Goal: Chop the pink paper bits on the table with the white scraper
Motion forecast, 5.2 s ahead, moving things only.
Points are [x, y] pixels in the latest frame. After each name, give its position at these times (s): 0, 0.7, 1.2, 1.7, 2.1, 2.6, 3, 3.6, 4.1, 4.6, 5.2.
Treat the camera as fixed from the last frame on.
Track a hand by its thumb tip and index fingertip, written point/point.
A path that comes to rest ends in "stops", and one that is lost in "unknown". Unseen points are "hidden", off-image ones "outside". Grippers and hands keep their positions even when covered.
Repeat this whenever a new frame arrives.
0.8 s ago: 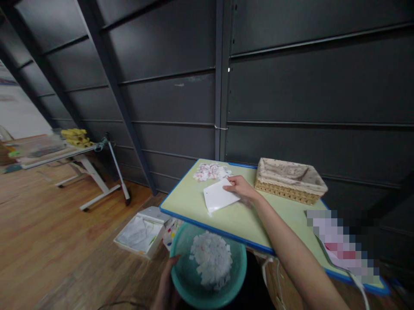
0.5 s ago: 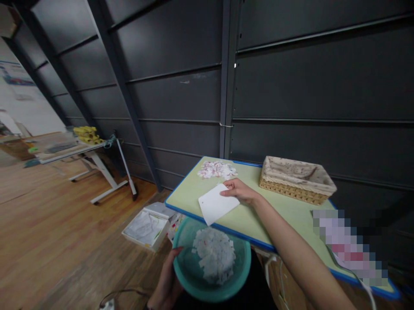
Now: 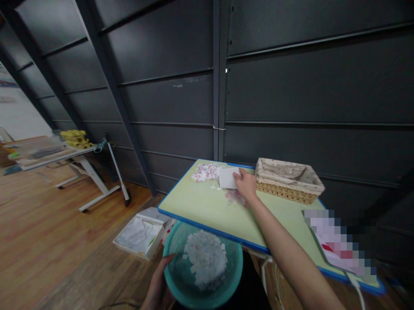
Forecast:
white plastic scraper: [228, 178] [224, 181] [227, 181] [223, 183] [219, 186] [216, 189] [211, 203] [219, 178] [216, 179] [208, 193] [208, 198]
small white paper scrap: [213, 188] [212, 194] [212, 194] [210, 194] [206, 199] [201, 226] hidden hidden hidden hidden hidden
right hand: [236, 174]/[236, 170] [232, 175]/[230, 172] [234, 175]/[232, 172] [230, 177]/[228, 174] [225, 180]/[223, 180] [220, 183]/[220, 181] [214, 191]/[213, 190] [226, 176]/[225, 171] [222, 179]/[219, 177] [213, 190]/[213, 190] unknown

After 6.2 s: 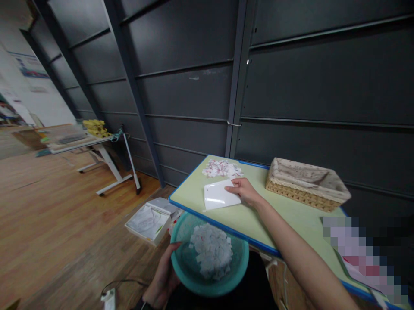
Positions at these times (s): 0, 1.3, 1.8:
white plastic scraper: [221, 195] [239, 174] [240, 177]
right hand: [225, 190]/[225, 189] [247, 172]/[249, 176] [247, 174]/[250, 178]

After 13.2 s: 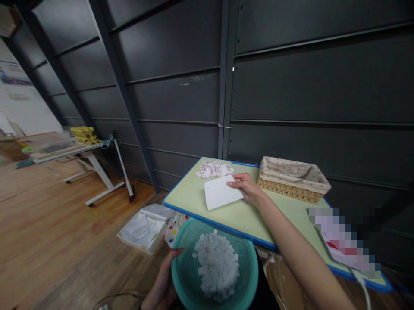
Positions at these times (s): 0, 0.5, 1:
white plastic scraper: [223, 192] [231, 190] [221, 191]
right hand: [228, 187]/[226, 184] [235, 184]/[236, 185] [226, 186]/[225, 185]

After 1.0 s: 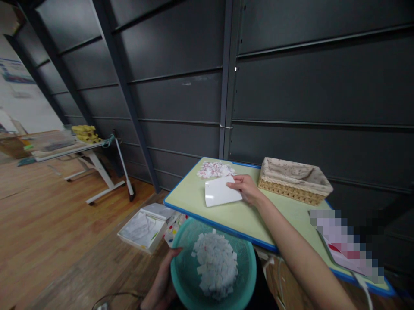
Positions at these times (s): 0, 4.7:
white plastic scraper: [222, 191] [225, 182]
right hand: [227, 186]/[226, 185] [231, 179]/[231, 179]

